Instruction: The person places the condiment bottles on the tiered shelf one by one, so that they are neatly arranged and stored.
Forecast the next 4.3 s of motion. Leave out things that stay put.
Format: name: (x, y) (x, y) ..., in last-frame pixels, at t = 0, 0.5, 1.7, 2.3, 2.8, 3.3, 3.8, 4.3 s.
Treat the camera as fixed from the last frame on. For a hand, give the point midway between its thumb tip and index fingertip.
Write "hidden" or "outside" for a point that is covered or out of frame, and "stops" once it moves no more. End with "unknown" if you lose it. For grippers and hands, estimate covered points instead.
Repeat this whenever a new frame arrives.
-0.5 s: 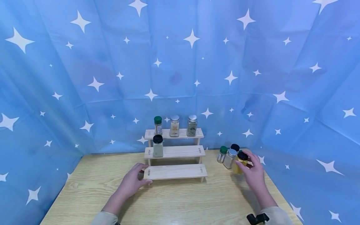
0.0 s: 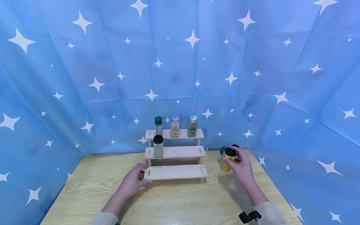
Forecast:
black-lidded jar of yellow spice: (227, 160) (212, 154) (180, 145) (176, 146) stops
right hand: (231, 152) (214, 147) (181, 139) (176, 140) (177, 140) (186, 142) (206, 145) (225, 148)

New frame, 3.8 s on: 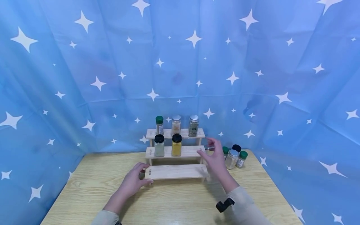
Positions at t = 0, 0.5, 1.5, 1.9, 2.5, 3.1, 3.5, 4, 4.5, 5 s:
green-capped spice bottle with white label: (241, 159) (241, 159) (241, 159) (242, 158) (243, 159) (242, 157) (230, 156) (215, 149) (201, 144) (196, 143)
right hand: (207, 144) (226, 148) (247, 153) (246, 153) (248, 155) (246, 151) (234, 149) (218, 143) (204, 138) (198, 138)

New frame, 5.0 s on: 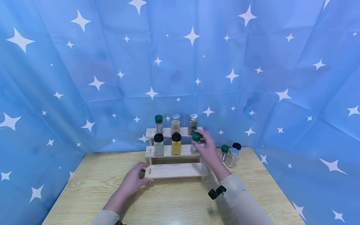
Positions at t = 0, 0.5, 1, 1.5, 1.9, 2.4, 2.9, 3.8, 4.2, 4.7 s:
silver-lidded jar of pale spice: (232, 157) (232, 157) (232, 157) (232, 157) (232, 157) (231, 157) (231, 157) (224, 158) (214, 160) (203, 163)
right hand: (197, 136) (196, 138) (196, 138) (213, 146) (233, 150) (236, 153) (236, 155) (228, 156) (218, 157) (207, 159)

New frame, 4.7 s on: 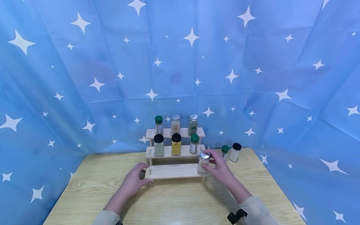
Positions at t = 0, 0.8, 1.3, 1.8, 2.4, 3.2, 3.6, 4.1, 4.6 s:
silver-lidded jar of pale spice: (203, 163) (196, 165) stops
green-capped bottle of dark spice: (224, 152) (224, 152) (224, 152) (224, 152) (224, 152) (223, 155) (222, 156) (219, 152) (210, 146)
right hand: (207, 159) (199, 161) (199, 161) (213, 156) (230, 151) (228, 151) (227, 152) (225, 148) (217, 143)

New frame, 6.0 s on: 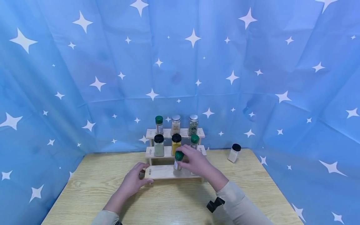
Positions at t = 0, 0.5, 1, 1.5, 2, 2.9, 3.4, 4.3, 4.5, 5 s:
black-lidded jar of white powder: (235, 153) (235, 153) (235, 153) (235, 153) (235, 153) (235, 153) (234, 153) (219, 144) (211, 145) (184, 148)
right hand: (180, 157) (180, 161) (180, 161) (183, 158) (209, 147) (240, 146) (239, 147) (223, 140) (214, 141) (188, 144)

